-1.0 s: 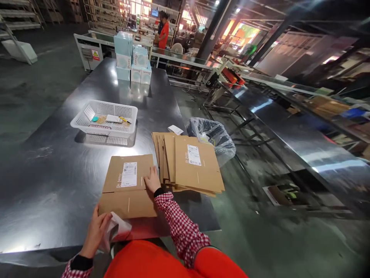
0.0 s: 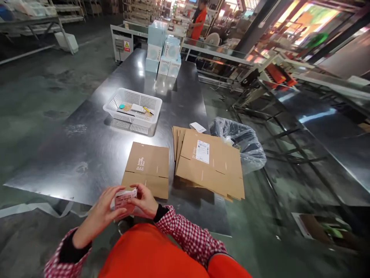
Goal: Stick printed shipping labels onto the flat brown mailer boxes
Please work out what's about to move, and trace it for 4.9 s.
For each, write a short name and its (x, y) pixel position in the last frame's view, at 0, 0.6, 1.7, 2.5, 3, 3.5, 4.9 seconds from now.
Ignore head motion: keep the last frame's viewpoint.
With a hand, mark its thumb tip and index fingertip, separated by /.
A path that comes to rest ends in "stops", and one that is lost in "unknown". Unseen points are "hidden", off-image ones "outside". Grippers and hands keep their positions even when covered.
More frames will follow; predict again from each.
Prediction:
flat brown mailer box: (147, 169) (147, 169) (147, 169) (144, 170) (202, 159) (215, 167) (215, 167)
strip of shipping labels: (124, 201) (132, 194) (132, 208) (122, 205) (123, 203) (108, 204) (139, 204)
white shipping label: (125, 198) (140, 174) (148, 162) (144, 161) (202, 149) (219, 158) (219, 158)
white shipping label: hidden hidden hidden hidden hidden (118, 207) (146, 162)
left hand: (121, 202)/(122, 189) (124, 193)/(124, 193) (130, 196)/(132, 200) (121, 192)/(121, 194) (117, 197)/(123, 194) (89, 188)/(88, 178) (128, 197)/(128, 202)
right hand: (127, 202)/(130, 190) (146, 169)/(146, 175) (150, 161)/(154, 153) (159, 168)/(166, 163) (214, 149)/(225, 144) (119, 208)/(117, 205) (144, 159)/(151, 150)

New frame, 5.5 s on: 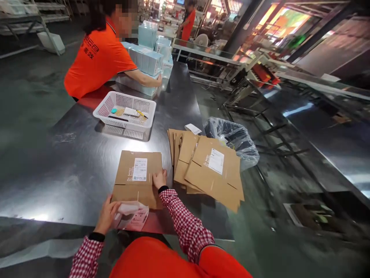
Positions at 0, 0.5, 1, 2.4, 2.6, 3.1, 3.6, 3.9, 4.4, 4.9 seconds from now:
flat brown mailer box: (138, 180) (200, 164) (203, 166) (203, 166) (203, 166) (203, 166) hidden hidden hidden hidden
flat brown mailer box: hidden (136, 179) (136, 179) (136, 179) (136, 179) (133, 180) (197, 166) (196, 171) stops
strip of shipping labels: (132, 215) (119, 214) (114, 217) (129, 215) (128, 216) (113, 218) (116, 219) (115, 223) (115, 221) (131, 220)
white shipping label: (140, 169) (198, 152) (200, 156) (200, 156) (200, 156) (200, 156) hidden hidden hidden hidden
white shipping label: hidden hidden (123, 220) (138, 169) (140, 166) (135, 170) (198, 156) (193, 161) stops
white shipping label: hidden hidden hidden hidden hidden hidden hidden (89, 255) (96, 225) (131, 169)
left hand: (117, 203)/(120, 205) (117, 203)/(121, 201) (92, 204)/(93, 191) (118, 211)/(119, 215) (119, 211)/(119, 216) (111, 204)/(113, 202) (105, 208)/(108, 215) (106, 207)/(109, 214) (112, 206)/(111, 205) (119, 217)/(118, 221)
right hand: (154, 175)/(158, 167) (214, 158)/(220, 151) (120, 221)/(125, 214) (139, 170)/(143, 159) (133, 171)/(136, 161) (150, 177)/(156, 167) (210, 159)/(220, 149) (118, 228)/(119, 218) (122, 203)/(119, 205) (135, 167)/(137, 160)

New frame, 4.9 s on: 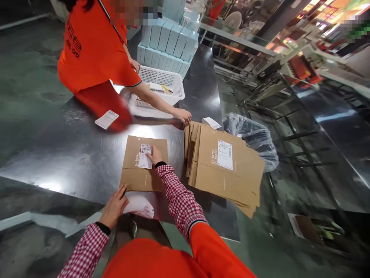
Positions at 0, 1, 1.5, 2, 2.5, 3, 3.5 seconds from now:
flat brown mailer box: (145, 164) (136, 180) (159, 173) (211, 158) hidden hidden hidden
strip of shipping labels: (139, 205) (116, 210) (118, 253) outside outside outside outside
white shipping label: (146, 156) (133, 171) (162, 167) (225, 159) hidden hidden hidden
left hand: (127, 200)/(126, 204) (105, 199)/(109, 197) unknown
right hand: (147, 154)/(148, 148) (162, 171)/(167, 158) unknown

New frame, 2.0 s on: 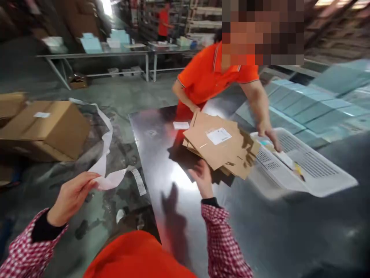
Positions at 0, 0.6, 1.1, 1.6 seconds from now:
flat brown mailer box: (215, 141) (190, 176) stops
strip of shipping labels: (109, 178) (92, 236) (87, 275) (126, 234)
white shipping label: (219, 136) (191, 161) (191, 161) hidden
left hand: (97, 181)/(102, 179) (57, 232)/(65, 212) (83, 273)/(91, 256) (130, 226)/(125, 227)
right hand: (174, 170)/(182, 154) (90, 257)/(89, 243) outside/(88, 266) (129, 239)/(134, 230)

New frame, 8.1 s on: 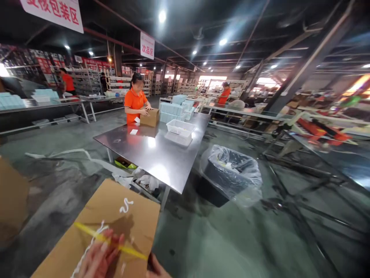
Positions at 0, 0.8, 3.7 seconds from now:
bundle of flat brown boxes: (107, 236) (167, 144) (169, 144)
yellow plastic strap: (110, 241) (175, 141) (189, 139)
left hand: (103, 241)/(110, 232) (168, 135)/(171, 134) (185, 138)/(186, 136)
right hand: (151, 262)/(139, 236) (180, 154)/(181, 150) (182, 158)/(181, 157)

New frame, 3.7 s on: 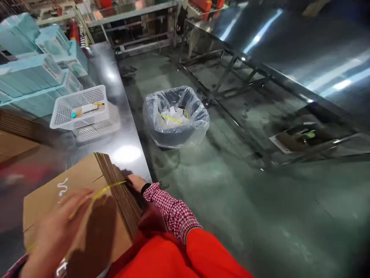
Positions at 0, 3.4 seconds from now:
bundle of flat brown boxes: (81, 216) (78, 195)
yellow plastic strap: (104, 190) (86, 134)
left hand: (88, 208)/(87, 195) (35, 152)/(69, 148)
right hand: (127, 184)/(126, 183) (102, 136)/(103, 137)

